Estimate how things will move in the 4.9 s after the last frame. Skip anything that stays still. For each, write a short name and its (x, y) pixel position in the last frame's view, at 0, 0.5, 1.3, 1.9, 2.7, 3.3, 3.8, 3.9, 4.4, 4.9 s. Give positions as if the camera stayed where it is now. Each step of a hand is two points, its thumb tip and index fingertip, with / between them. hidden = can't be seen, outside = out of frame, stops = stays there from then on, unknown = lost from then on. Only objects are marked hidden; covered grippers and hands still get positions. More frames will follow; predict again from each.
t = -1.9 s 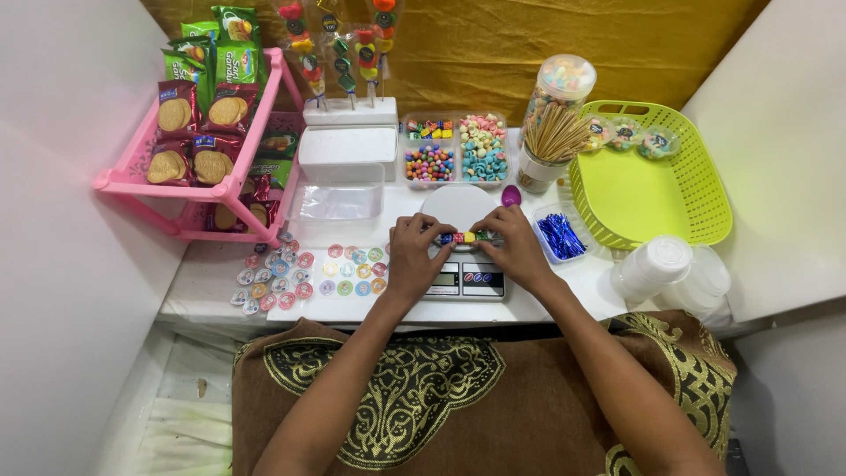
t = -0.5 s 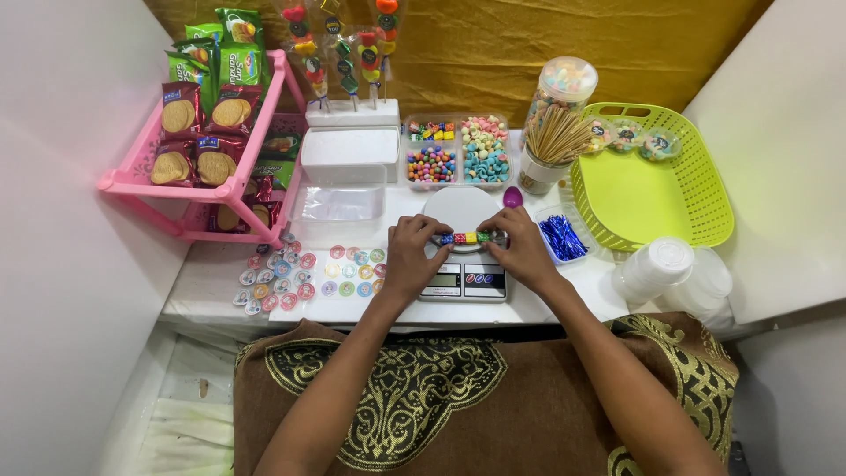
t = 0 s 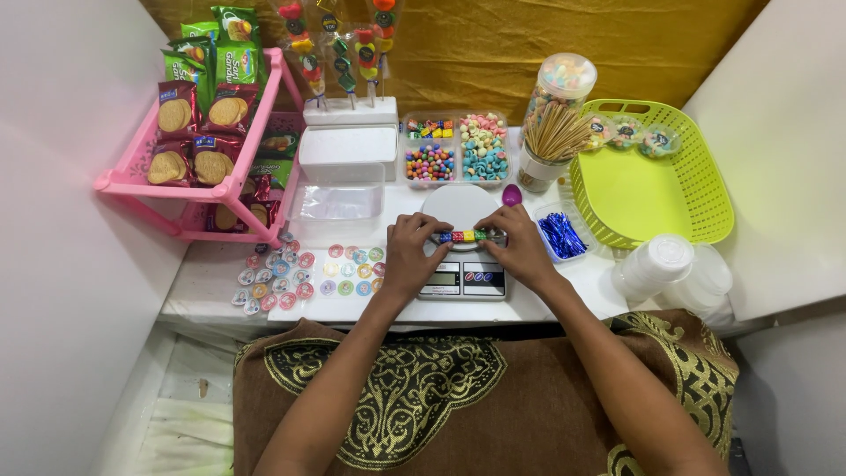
small clear plastic bag: hidden hidden hidden hidden (345, 202) (344, 201) (345, 201) (347, 202) (357, 207) (459, 249)
left hand: (451, 243)/(451, 228) (448, 243)/(450, 229) (355, 209)/(349, 210) (357, 203)/(349, 220) (347, 200)/(348, 222) (356, 196)/(350, 215) (351, 195)/(344, 199) (347, 194)/(344, 195) (384, 206)/(374, 214) (465, 259)/(448, 253)
right hand: (480, 245)/(477, 230) (481, 246)/(478, 231) (481, 236)/(477, 226) (482, 235)/(478, 227) (484, 236)/(479, 227) (483, 235)/(479, 226) (483, 235)/(478, 228) (482, 235)/(477, 228) (481, 226)/(476, 214) (467, 249)/(468, 244)

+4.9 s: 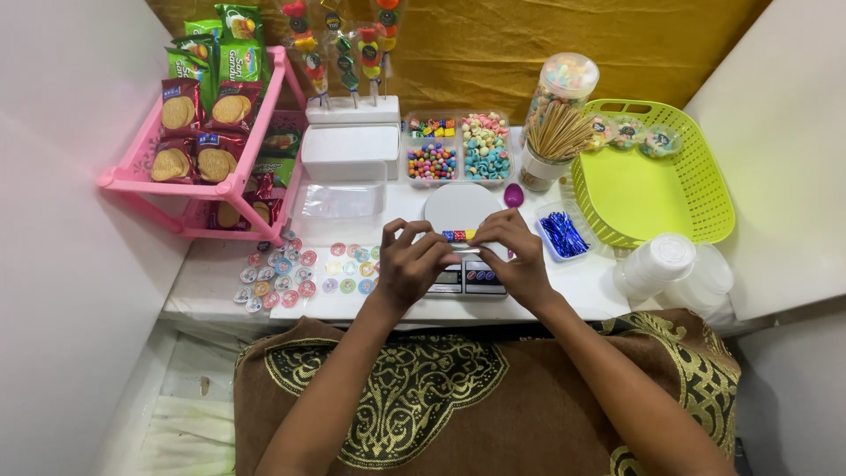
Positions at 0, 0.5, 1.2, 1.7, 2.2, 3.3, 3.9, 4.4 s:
left hand: (466, 258)/(449, 251) (480, 264)/(469, 234) (465, 240)/(463, 241) (449, 238)/(451, 243) (449, 238)/(451, 243) (447, 273)/(462, 231) (437, 240)/(441, 215) (426, 222)/(433, 226)
right hand: (468, 247)/(470, 243) (475, 241)/(485, 246) (475, 247)/(481, 254) (483, 250)/(486, 246) (471, 278)/(469, 253) (496, 247)/(483, 251) (496, 239)/(477, 230) (486, 246)/(467, 242)

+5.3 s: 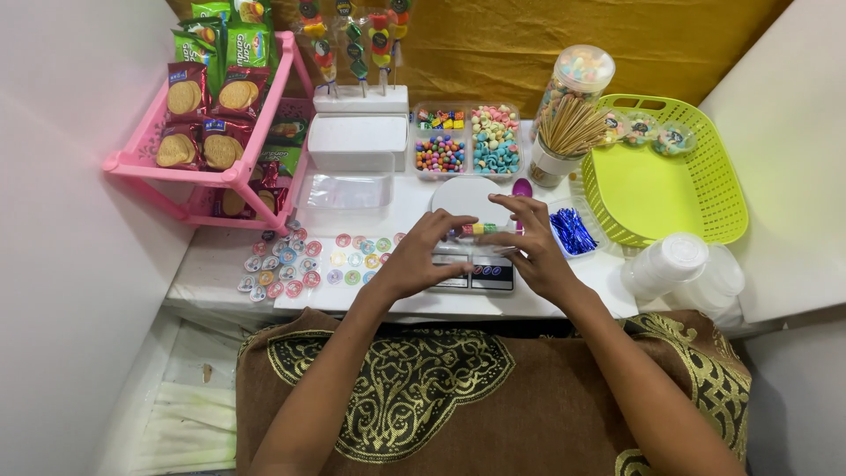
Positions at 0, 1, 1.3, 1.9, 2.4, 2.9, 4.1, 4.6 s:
small clear plastic bag: (471, 239) (461, 237) (427, 230) (417, 230) (423, 227) (436, 227) (468, 230) (467, 231)
left hand: (477, 272)/(475, 221) (444, 253)/(447, 227) (416, 242)/(419, 213) (401, 243)/(406, 212) (403, 246)/(409, 216) (417, 245)/(422, 215) (456, 236)/(464, 220) (453, 238)/(460, 219)
right hand: (489, 247)/(479, 242) (491, 245)/(479, 243) (517, 228)/(510, 219) (519, 231)/(516, 228) (526, 228)/(524, 227) (527, 226)/(526, 225) (503, 228)/(500, 217) (484, 231)/(477, 224)

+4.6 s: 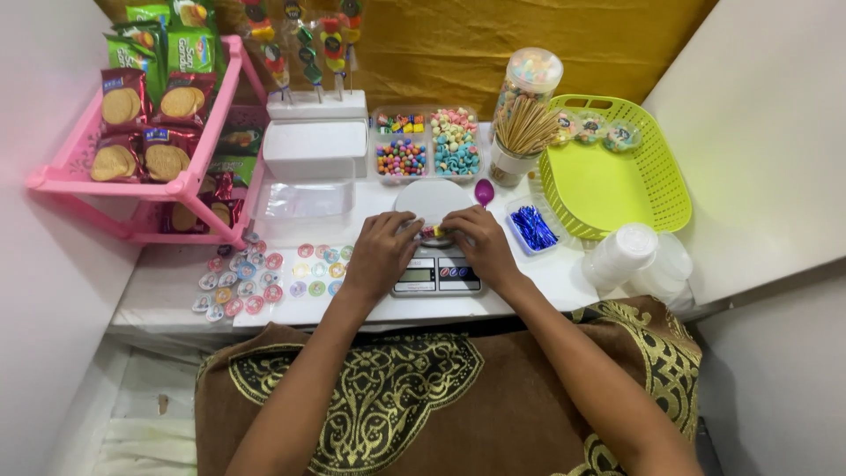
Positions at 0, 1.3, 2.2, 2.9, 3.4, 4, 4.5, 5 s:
left hand: (417, 240)/(423, 220) (417, 233)/(421, 224) (417, 227)/(423, 220) (411, 226)/(419, 222) (420, 229)/(418, 225) (415, 226)/(421, 218) (420, 222)/(421, 217) (427, 239)/(420, 215)

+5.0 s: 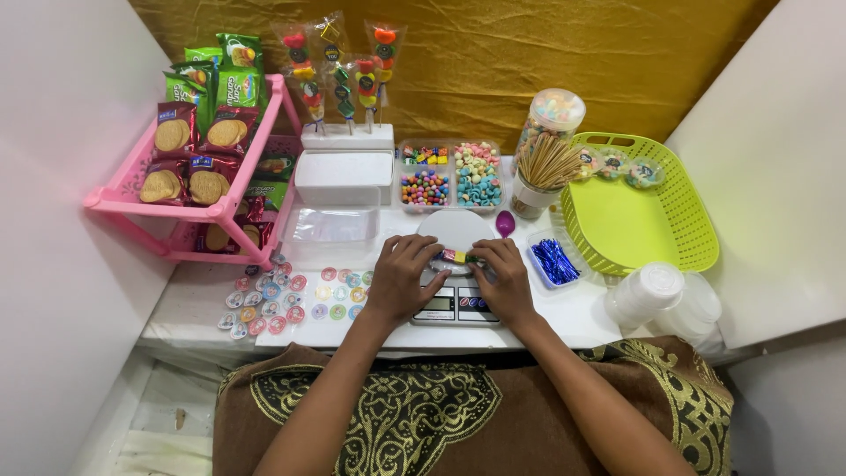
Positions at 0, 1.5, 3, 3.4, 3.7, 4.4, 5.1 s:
left hand: (449, 270)/(442, 247) (448, 285)/(451, 243) (449, 260)/(457, 245) (451, 257)/(458, 247) (454, 257)/(459, 251) (427, 279)/(448, 234) (423, 268)/(429, 264)
right hand: (469, 263)/(468, 257) (470, 267)/(468, 263) (467, 268)/(467, 261) (465, 268)/(465, 259) (470, 267)/(466, 259) (472, 264)/(474, 256) (496, 271)/(492, 268)

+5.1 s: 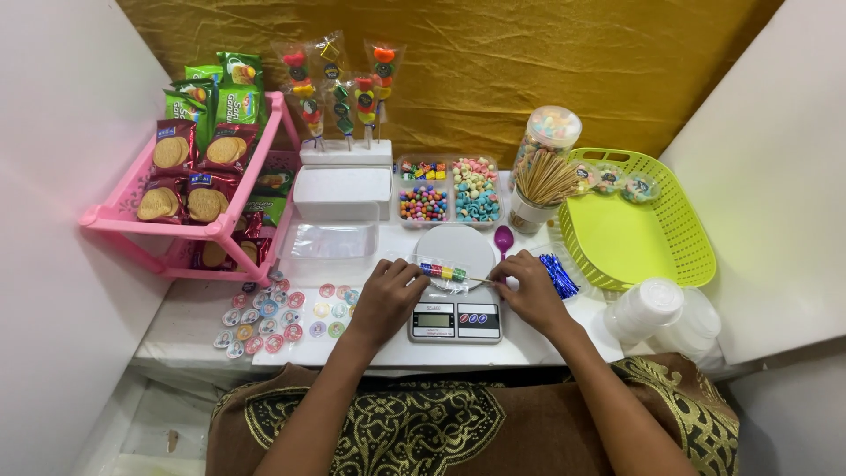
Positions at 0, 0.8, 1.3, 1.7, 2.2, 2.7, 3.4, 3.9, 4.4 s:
small clear plastic bag: (439, 274) (450, 269) stops
left hand: (421, 284)/(427, 280) (443, 290)/(447, 279) (409, 278)/(403, 255) (404, 274)/(403, 256) (419, 277)/(415, 258) (427, 278)/(421, 255) (423, 274)/(423, 254) (431, 274)/(433, 259) (432, 272)/(434, 264)
right hand: (494, 286)/(490, 282) (495, 277)/(491, 274) (503, 273)/(495, 269) (503, 273)/(496, 270) (501, 271)/(496, 268) stops

